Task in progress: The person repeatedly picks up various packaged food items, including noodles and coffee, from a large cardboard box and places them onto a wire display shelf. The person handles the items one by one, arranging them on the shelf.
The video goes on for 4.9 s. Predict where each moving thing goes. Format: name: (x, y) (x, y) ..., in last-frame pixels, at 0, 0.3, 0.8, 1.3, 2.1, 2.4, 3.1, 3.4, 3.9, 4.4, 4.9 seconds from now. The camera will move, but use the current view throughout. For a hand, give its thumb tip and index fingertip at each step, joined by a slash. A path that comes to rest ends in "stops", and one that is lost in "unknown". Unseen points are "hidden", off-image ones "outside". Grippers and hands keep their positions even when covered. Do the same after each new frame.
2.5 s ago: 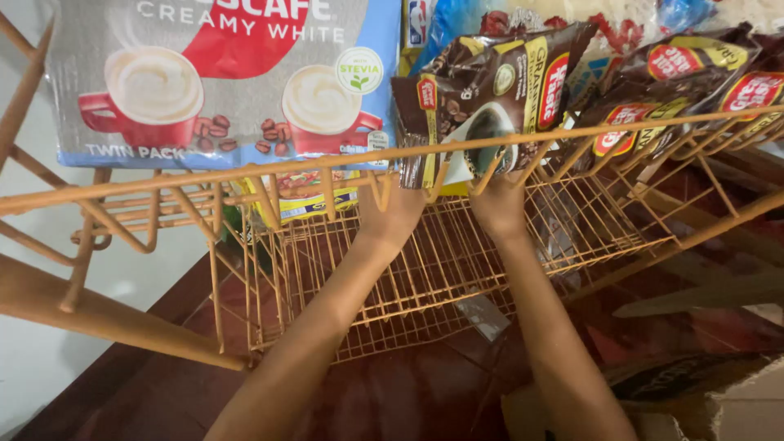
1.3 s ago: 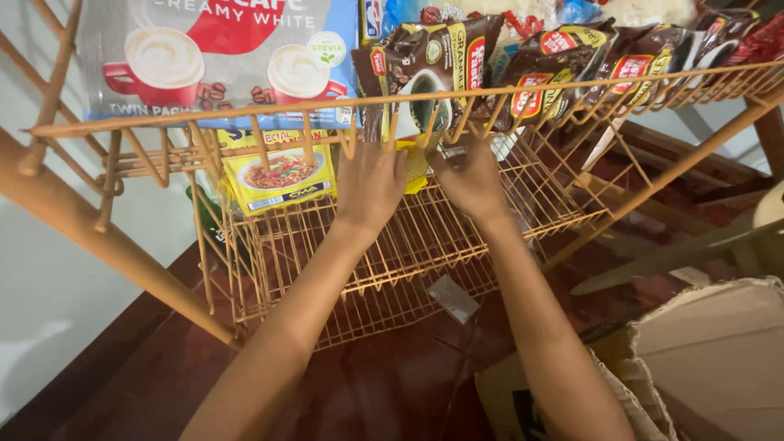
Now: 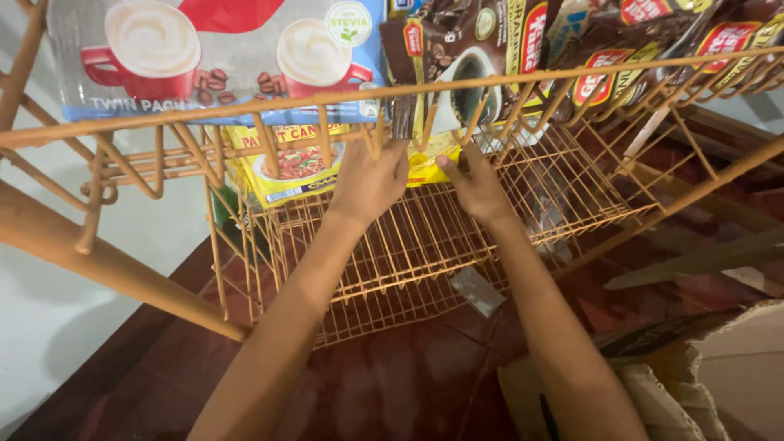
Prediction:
yellow Hobe noodle pack: (431, 159) (431, 158) (379, 148) stops
clear pack of yellow noodles: hidden hidden hidden hidden hidden hidden hidden hidden hidden (780, 433) outside
left hand: (401, 157)/(405, 150) (406, 160)/(410, 142) (438, 176)/(466, 117) (712, 298)/(710, 268) outside outside outside outside/(664, 432) outside/(664, 425) outside outside
right hand: (439, 159)/(455, 128) (444, 154)/(481, 121) (459, 177)/(473, 144) (749, 296)/(763, 264) outside outside outside (571, 420)/(563, 403) (562, 422)/(563, 390) outside outside

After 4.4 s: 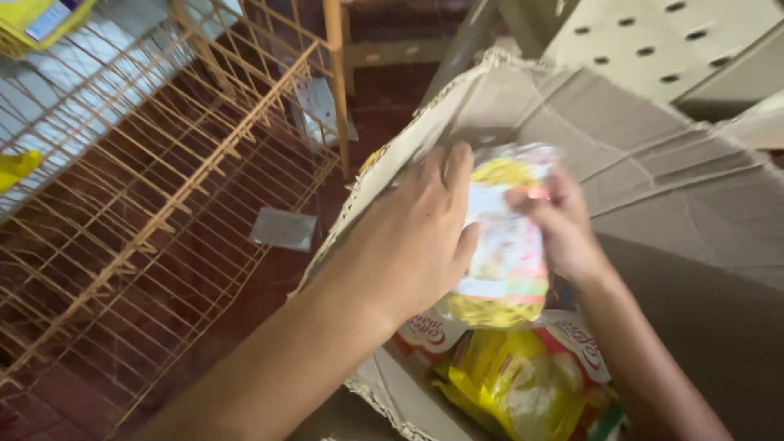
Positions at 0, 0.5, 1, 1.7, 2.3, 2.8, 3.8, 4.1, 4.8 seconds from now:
yellow Hobe noodle pack: (15, 169) (15, 169) (15, 169) (15, 169) outside outside outside stops
clear pack of yellow noodles: (502, 239) (524, 153) (38, 111) outside (36, 88) (16, 84) outside stops
left hand: (473, 226)/(461, 154) (494, 138)/(473, 93) (6, 117)/(3, 22) outside outside outside (152, 287)/(97, 201) (534, 291)/(555, 222) (458, 264)/(455, 263)
right hand: (513, 213)/(504, 167) (570, 197)/(559, 140) (237, 94)/(250, 74) outside (45, 27)/(61, 12) (18, 65)/(21, 28) (223, 249)/(158, 196) (524, 231)/(530, 190) (460, 307)/(462, 275)

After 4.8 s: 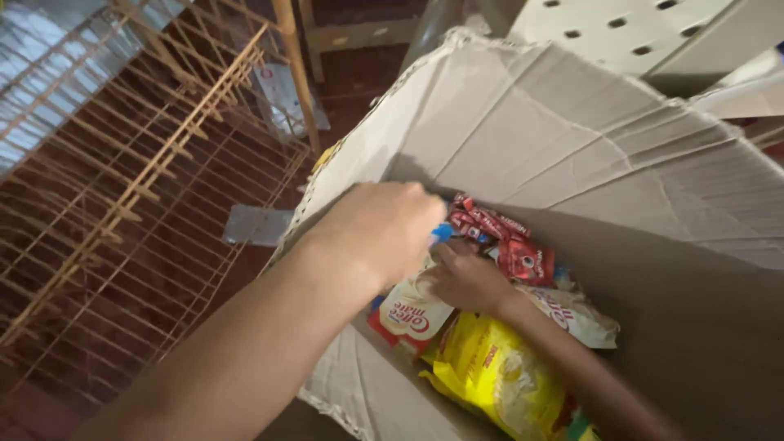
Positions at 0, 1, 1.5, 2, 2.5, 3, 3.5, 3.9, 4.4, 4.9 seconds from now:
yellow Hobe noodle pack: (502, 374) (502, 374) (526, 371) (499, 342) (522, 348) (486, 256) (543, 225) (584, 190) (561, 158) (92, 77)
Coffee-mate creamer pouch: (414, 309) (443, 271) (423, 300) stops
green drink can: (578, 429) (578, 429) (578, 429) (542, 411) (474, 364) (385, 344) stops
left hand: (413, 236)/(412, 236) (426, 243)/(421, 240) (424, 238)/(419, 241) (421, 245)/(415, 247) (420, 243)/(414, 245) (430, 241)/(423, 241) (471, 230)/(458, 176) (479, 215)/(381, 71) (422, 105)/(348, 28) outside/(1, 1)
right hand: (430, 287)/(431, 256) (465, 259)/(457, 258) (511, 359)/(493, 327) (458, 296)/(464, 292) (485, 316)/(485, 273) (479, 260)/(498, 224) (629, 200)/(605, 157) (726, 157)/(669, 132) (677, 179)/(615, 153) (433, 28)/(383, 49)

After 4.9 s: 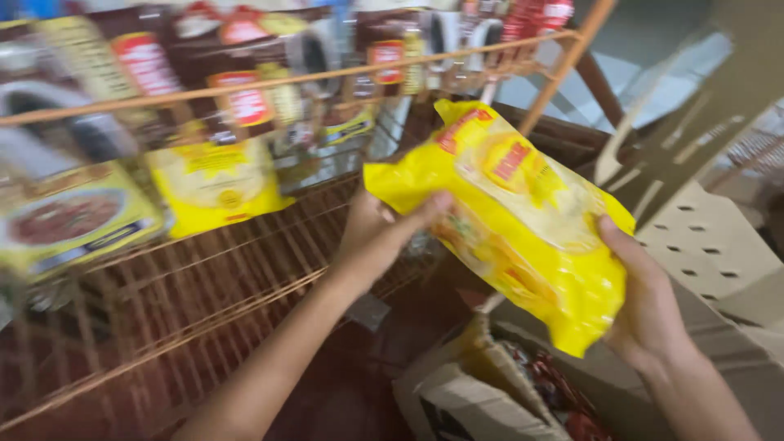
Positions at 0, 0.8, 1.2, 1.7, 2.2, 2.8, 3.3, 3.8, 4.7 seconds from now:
yellow Hobe noodle pack: (514, 214) (333, 190) (351, 166) (351, 161) (337, 166) (352, 186) (345, 171) stops
left hand: (446, 208)/(444, 168) (312, 161)/(307, 151) (337, 175)/(310, 152) (345, 189)/(312, 145) (358, 221)/(330, 180) (382, 225)/(374, 176) (557, 313)/(574, 276) outside/(642, 422) (588, 436)/(597, 423)
right hand: (610, 222)/(567, 218) (375, 175)/(350, 179) (379, 175)/(365, 169) (354, 188)/(349, 170) (351, 195)/(375, 181) (387, 213)/(393, 178) (565, 289)/(569, 258) outside outside

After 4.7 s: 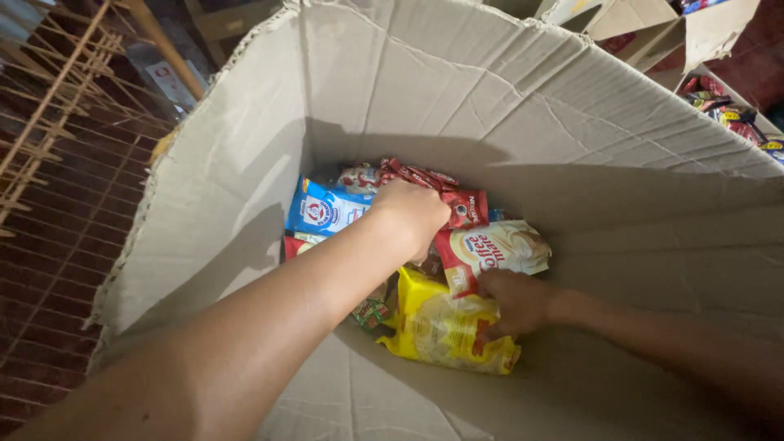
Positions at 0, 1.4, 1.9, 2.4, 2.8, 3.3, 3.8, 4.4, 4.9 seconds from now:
yellow Hobe noodle pack: (447, 328) (385, 165) (56, 34) hidden outside outside outside outside outside
left hand: (413, 250)/(420, 229) (401, 214)/(360, 81) unknown
right hand: (487, 345)/(481, 300) (536, 146)/outside (417, 166)/(414, 26) unknown

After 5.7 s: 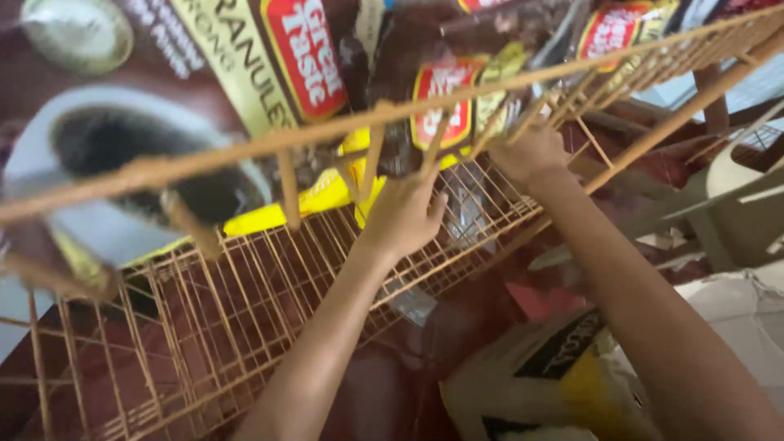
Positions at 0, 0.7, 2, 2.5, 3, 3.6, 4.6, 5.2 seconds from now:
yellow Hobe noodle pack: (451, 157) (548, 149) hidden hidden hidden hidden hidden hidden
left hand: (443, 197)/(435, 155) (638, 283)/(669, 208) outside outside outside outside outside outside/(686, 438)
right hand: (489, 137)/(508, 116) (665, 271)/(664, 235) outside outside outside outside outside outside

